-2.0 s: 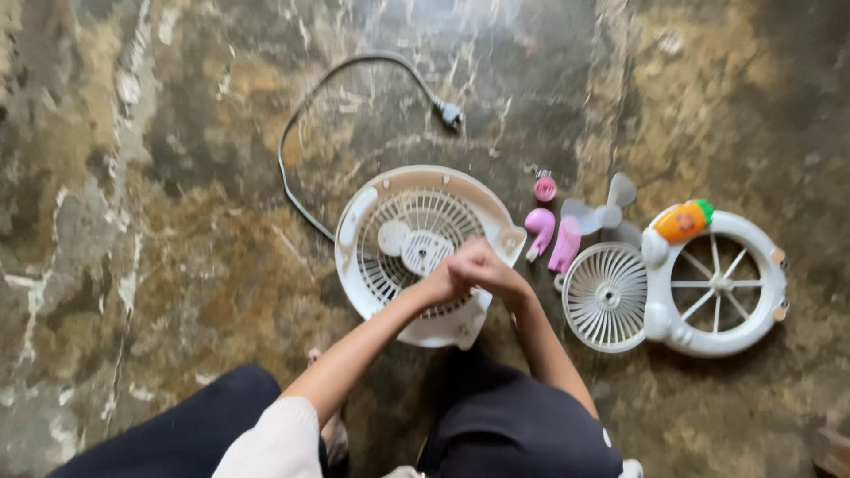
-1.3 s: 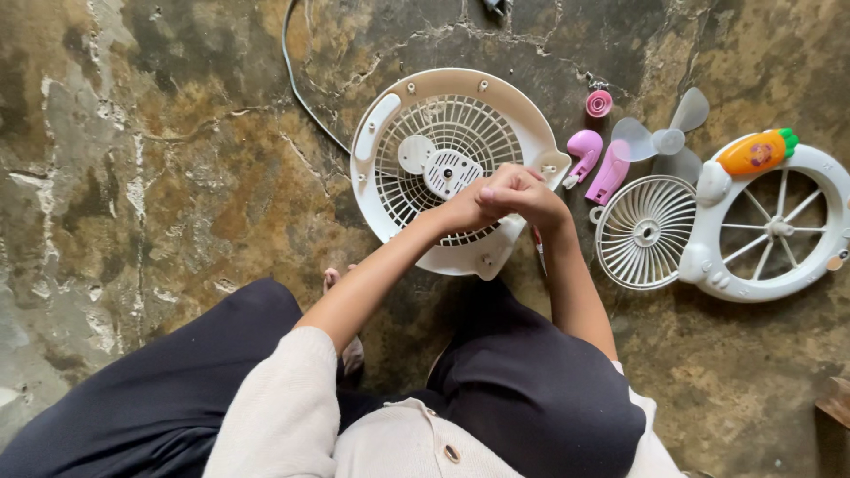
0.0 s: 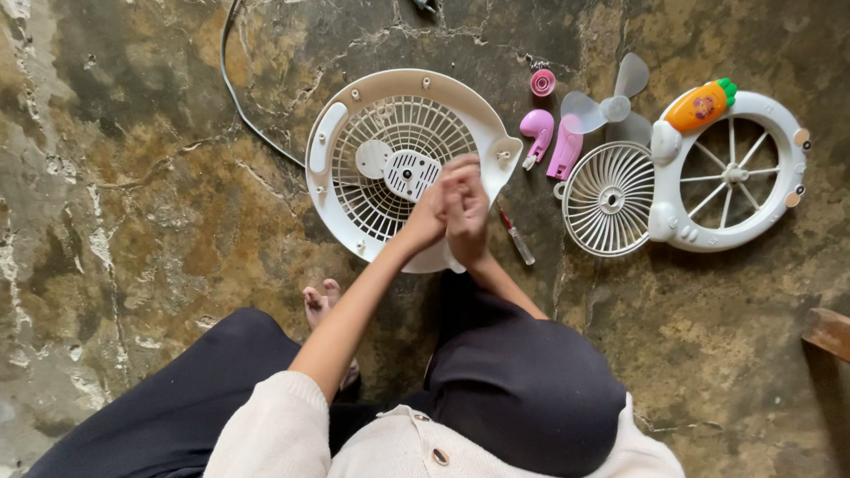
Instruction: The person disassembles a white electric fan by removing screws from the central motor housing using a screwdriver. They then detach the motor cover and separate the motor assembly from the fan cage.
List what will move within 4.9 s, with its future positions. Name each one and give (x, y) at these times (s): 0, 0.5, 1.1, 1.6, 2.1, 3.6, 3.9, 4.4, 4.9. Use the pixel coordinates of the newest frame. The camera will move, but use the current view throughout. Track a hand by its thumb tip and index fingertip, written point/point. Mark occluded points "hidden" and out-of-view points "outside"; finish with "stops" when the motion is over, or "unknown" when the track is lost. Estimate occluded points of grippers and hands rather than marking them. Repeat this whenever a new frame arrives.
left hand: (471, 200)/(478, 177) (468, 200)/(469, 168) (468, 225)/(477, 197) (475, 207)/(466, 184) (476, 200)/(478, 182) (474, 212)/(477, 189) (469, 220)/(468, 183) (483, 224)/(488, 199) (414, 207)/(435, 176)
right hand: (439, 184)/(442, 187) (426, 194)/(430, 189) (430, 214)/(439, 208) (444, 205)/(461, 191) (435, 179)/(435, 174) (431, 194)/(437, 188) (440, 208)/(451, 198) (449, 218)/(453, 191) (449, 211)/(442, 187)

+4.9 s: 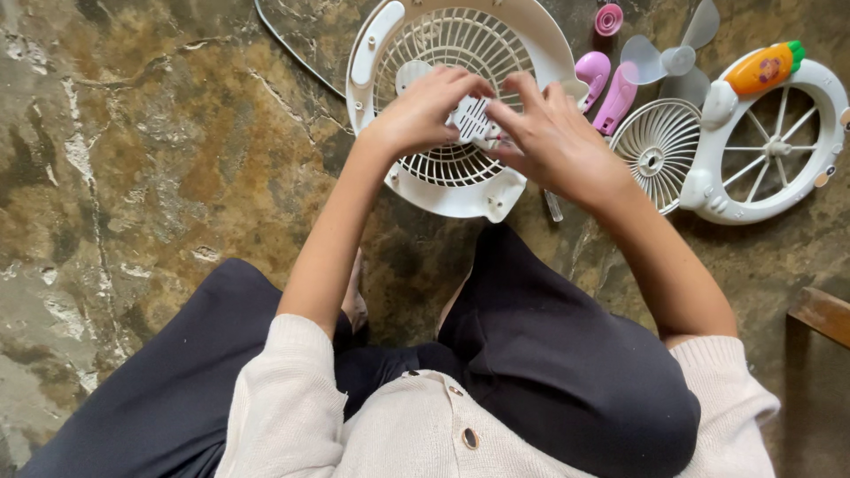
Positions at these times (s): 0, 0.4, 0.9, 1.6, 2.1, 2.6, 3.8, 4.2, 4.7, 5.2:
white vented motor cover: (466, 116) (467, 107) (466, 115) (467, 114) (468, 113) (467, 112) (466, 110) (471, 106) (478, 53) (475, 60)
purple and red screwdriver: (505, 135) hidden hidden (503, 124) (579, 109) (586, 179) (563, 179) stops
left hand: (458, 134)/(488, 98) (464, 121)/(488, 85) (451, 122)/(483, 84) (447, 138)/(490, 83) (448, 146)/(496, 76) (442, 134)/(482, 80) (439, 138)/(477, 75) (444, 134)/(483, 69) (448, 102)/(471, 22) unknown
right hand: (506, 146)/(501, 115) (509, 139)/(467, 112) (495, 134)/(480, 114) (500, 127)/(517, 108) (620, 96)/(622, 102) (605, 197)/(600, 187) (560, 198)/(575, 186) (559, 198)/(575, 186) stops

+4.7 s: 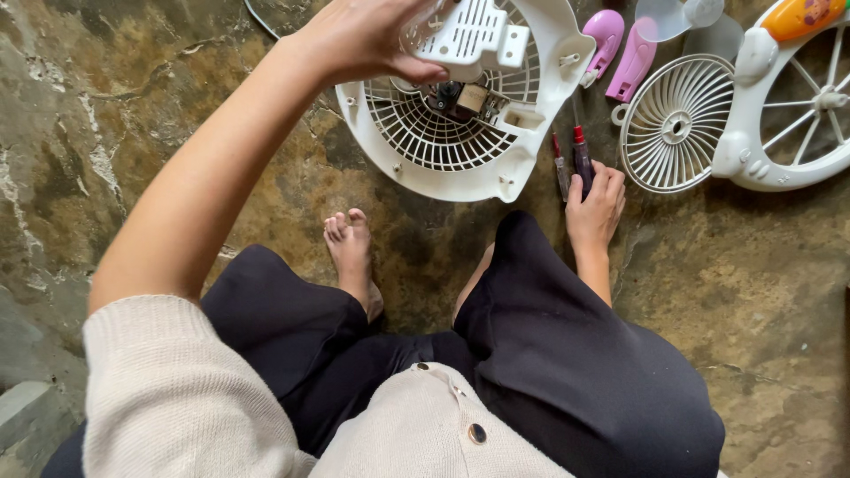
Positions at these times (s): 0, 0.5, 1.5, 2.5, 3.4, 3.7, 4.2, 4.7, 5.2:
white vented motor cover: (461, 31) (453, 42) (432, 75) (435, 75) (390, 127) (374, 99) (312, 29) (337, 65) (384, 98)
purple and red screwdriver: (582, 153) (585, 153) hidden hidden hidden (461, 230) stops
right hand: (574, 179)/(593, 163) (577, 180)/(597, 165) (526, 43)/(459, 41) (510, 59)/(483, 47) (415, 105)/(380, 59) (403, 151)/(354, 39) (356, 92)/outside (375, 126)/(354, 12) (410, 81)/(405, 68)

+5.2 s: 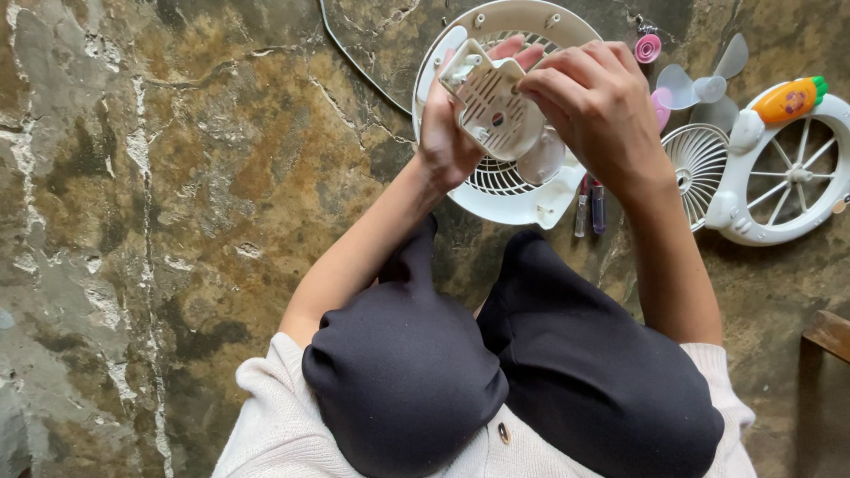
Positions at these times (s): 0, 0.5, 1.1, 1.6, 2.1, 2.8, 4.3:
white vented motor cover: (498, 110) (503, 115) (514, 123) (519, 127) (518, 128) (530, 124) (621, 79)
left hand: (459, 64)/(514, 35) (464, 72)/(530, 62) (473, 68)/(539, 74) (488, 84)/(543, 80) (499, 91)/(548, 83) (515, 113)/(532, 106) (445, 71)/(444, 65)
right hand: (532, 98)/(533, 87) (525, 119)/(545, 101) (545, 119)/(544, 107) (548, 122)/(551, 111) (548, 123)/(553, 113) (526, 184)/(569, 89) (611, 113)/(642, 71)

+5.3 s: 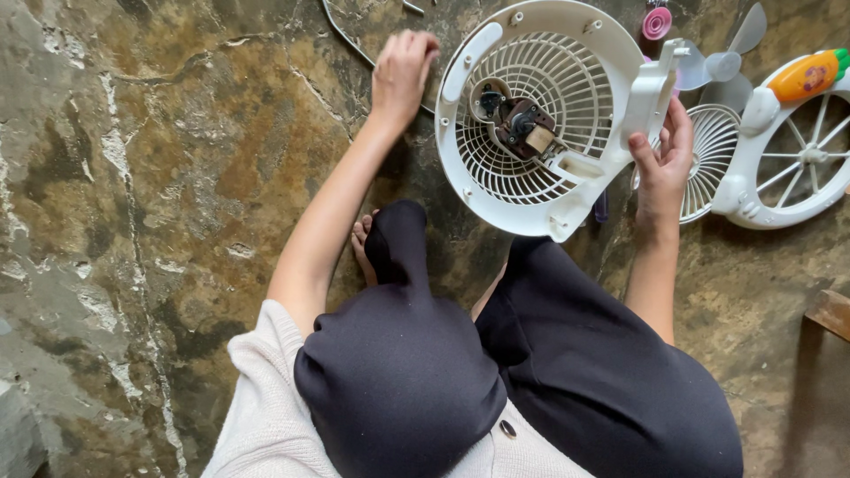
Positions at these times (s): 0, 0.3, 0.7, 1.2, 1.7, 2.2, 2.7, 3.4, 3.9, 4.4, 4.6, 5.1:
white fan cage housing: (539, 119) (538, 121) (534, 119) (587, 110) (578, 137) (565, 126) (584, 88) (609, 36) (577, 17) (550, 56) (551, 80) (545, 80)
white vented motor cover: (652, 100) (646, 86) (656, 66) (764, 77) (762, 66) (762, 62) (794, 62) (562, 185) stops
dark fan motor: (526, 129) (528, 129) (525, 125) (551, 98) (549, 96) (547, 93) (545, 91) (535, 87) (529, 85) (591, 100) (595, 72) (554, 72)
left hand: (437, 44)/(432, 40) (431, 9)/(424, 0) (429, 24)/(433, 26) (499, 134)/(506, 73) (524, 196)/(549, 209) (498, 169)/(527, 185) (498, 119)/(532, 126) (488, 52)/(508, 39) (470, 25)/outside (451, 46)/outside (459, 68)/(459, 8) (467, 62)/(466, 30)
right hand: (630, 134)/(668, 93) (616, 135)/(663, 90) (628, 130)/(669, 88) (775, 130)/(751, 83) (761, 87)/(743, 42) (733, 88)/(688, 58) (747, 89)/(710, 47) (504, 131)/(546, 85) (524, 89)/(531, 67) (586, 107)/(592, 76) (584, 85)/(597, 49) (546, 93)/(557, 47)

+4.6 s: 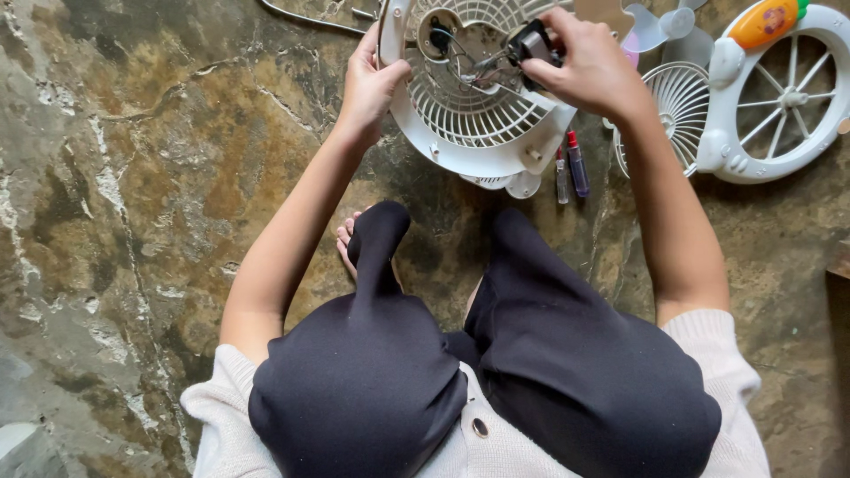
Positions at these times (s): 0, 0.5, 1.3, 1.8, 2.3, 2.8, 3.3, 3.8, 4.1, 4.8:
white vented motor cover: (498, 182) (498, 182) (483, 185) (490, 153) (507, 124) (408, 43) (291, 28) (264, 18) (275, 26) (255, 45)
dark fan motor: (534, 50) (496, 57) (499, 66) stops
left hand: (406, 69)/(397, 12) (418, 63)/(413, 32) (400, 51)/(398, 36) (414, 109)/(449, 98) (427, 96)/(466, 85) (322, 57)/(356, 26) (220, 60)/(246, 15) (210, 57)/(233, 16) (228, 52)/(254, 15) (238, 69)/(262, 31)
right hand: (529, 66)/(538, 28) (497, 80)/(498, 33) (506, 222)/(512, 185) (525, 202)/(535, 135) (567, 135)/(553, 103) (535, 114)/(518, 107) (496, 110)/(499, 116) (511, 117)/(515, 117) (500, 108)/(499, 103) outside

